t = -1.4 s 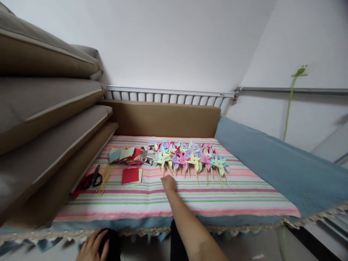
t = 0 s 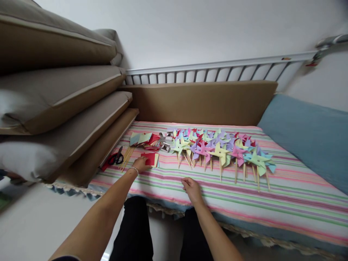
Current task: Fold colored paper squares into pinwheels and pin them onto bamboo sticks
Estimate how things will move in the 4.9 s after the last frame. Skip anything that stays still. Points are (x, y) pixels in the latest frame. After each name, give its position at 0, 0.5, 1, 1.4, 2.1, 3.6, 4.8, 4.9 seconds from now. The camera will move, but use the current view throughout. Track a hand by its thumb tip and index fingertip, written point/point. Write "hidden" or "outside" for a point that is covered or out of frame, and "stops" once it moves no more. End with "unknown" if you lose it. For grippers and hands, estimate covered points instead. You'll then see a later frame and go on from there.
red pinwheel paper square: (148, 159) (149, 158) (150, 171) (152, 197) (155, 212) (161, 214) (173, 237) (174, 237)
right hand: (182, 180)/(182, 182) (182, 180)/(181, 181) (182, 182)/(182, 183) (169, 192)/(166, 191) (175, 212)/(170, 211) (165, 233)/(167, 236) (173, 243)/(168, 207) (174, 243)/(168, 210)

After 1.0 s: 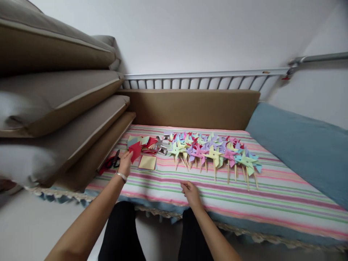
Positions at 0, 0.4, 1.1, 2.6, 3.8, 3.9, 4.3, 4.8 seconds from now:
red pinwheel paper square: (149, 173) (154, 197) (158, 211) (164, 212) (175, 234) (176, 234) (172, 219) (171, 214)
right hand: (180, 183)/(180, 184) (170, 191)/(167, 191) (178, 208)/(173, 208) (168, 228)/(170, 231) (176, 238)/(169, 205) (176, 238)/(169, 208) (174, 222)/(175, 199) (178, 217)/(178, 197)

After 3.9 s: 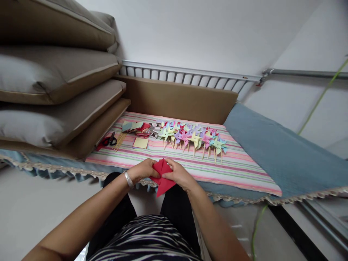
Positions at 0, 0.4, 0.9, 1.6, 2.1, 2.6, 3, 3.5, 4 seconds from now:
red pinwheel paper square: (163, 176) (161, 169) (160, 167) (160, 167) (159, 170) (159, 171) (165, 177) (169, 170) (161, 167)
left hand: (162, 177)/(163, 173) (158, 166)/(159, 164) (160, 167)/(160, 165) (161, 170)/(159, 171) (162, 174)/(161, 174) (161, 175)/(160, 176) (161, 178)/(161, 179) (163, 168)/(164, 167) (162, 167)/(162, 166)
right hand: (163, 176)/(159, 162) (162, 167)/(163, 157) (165, 165)/(166, 156) (165, 175)/(163, 175) (164, 174)/(163, 174) (163, 175)/(162, 174) (165, 175)/(163, 164) (168, 168)/(168, 162) (167, 165)/(167, 158)

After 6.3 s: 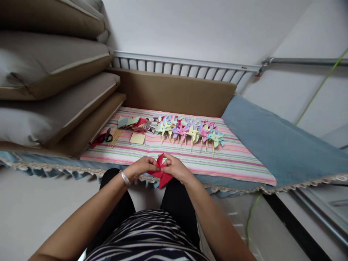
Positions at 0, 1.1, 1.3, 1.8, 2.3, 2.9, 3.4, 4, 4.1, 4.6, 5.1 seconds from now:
red pinwheel paper square: (162, 171) (153, 158) (152, 159) (153, 158) (152, 157) (153, 131) (147, 131) (149, 131) (149, 132) (149, 131) (147, 130)
left hand: (160, 169)/(159, 169) (154, 158)/(152, 158) (154, 158)/(152, 158) (154, 157)/(151, 158) (154, 156)/(153, 157) (154, 132)/(153, 133) (149, 130)/(149, 131) (150, 132)/(151, 131) (150, 132)/(151, 131) (151, 131)/(152, 131) (148, 130)/(148, 130)
right hand: (162, 170)/(159, 160) (165, 169)/(159, 164) (164, 168)/(159, 166) (166, 170)/(159, 165) (162, 164)/(158, 164) (157, 135)/(156, 135) (150, 132)/(150, 133) (151, 132)/(151, 133) (152, 132)/(151, 133) (152, 132)/(152, 132) (155, 127)/(158, 126)

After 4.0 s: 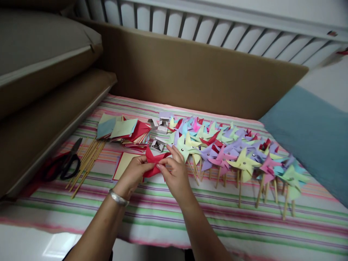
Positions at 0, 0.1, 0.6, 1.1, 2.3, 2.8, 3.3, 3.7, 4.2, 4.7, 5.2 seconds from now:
red pinwheel paper square: (154, 162) (155, 163) (155, 162) (150, 158) (113, 147) (103, 148) (101, 148) (110, 148) (113, 148) (124, 147) (126, 147)
left hand: (157, 166)/(158, 162) (158, 166)/(159, 163) (159, 165)/(160, 162) (152, 159)/(152, 158) (114, 147)/(115, 142) (104, 147)/(109, 145) (101, 147)/(105, 143) (110, 149)/(114, 144) (112, 150)/(116, 145) (124, 149)/(126, 147) (125, 149)/(127, 147)
right hand: (160, 164)/(158, 165) (160, 164)/(159, 165) (160, 164)/(160, 164) (170, 156)/(174, 149) (158, 149)/(156, 149) (153, 145)/(156, 145) (156, 144)/(155, 144) (162, 177)/(159, 175) (158, 177)/(155, 178) (162, 171)/(157, 170) (159, 177)/(154, 175)

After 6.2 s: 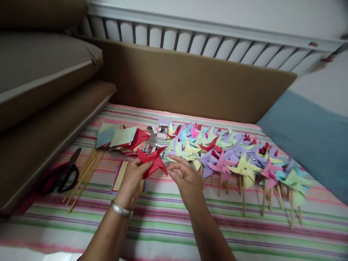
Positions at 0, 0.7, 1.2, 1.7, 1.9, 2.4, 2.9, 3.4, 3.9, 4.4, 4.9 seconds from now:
red pinwheel paper square: (152, 161) (162, 166) (159, 166) (160, 167) (161, 168) (161, 170) (162, 170) (162, 169) (152, 169) (117, 152) (83, 166)
left hand: (156, 161)/(154, 158) (167, 166)/(166, 162) (164, 166)/(163, 162) (165, 167)/(165, 163) (166, 166)/(165, 164) (167, 170)/(167, 165) (167, 171)/(167, 166) (166, 170)/(166, 165) (156, 167)/(155, 163) (119, 156)/(120, 151) (83, 167)/(82, 156)
right hand: (170, 170)/(167, 171) (168, 169)/(165, 167) (166, 169)/(163, 168) (166, 169)/(164, 169) (167, 169)/(166, 169) (168, 169)/(167, 169) (168, 169)/(168, 170) (166, 169)/(167, 168) (165, 171)/(168, 167) (152, 172)/(154, 170) (116, 165)/(107, 149)

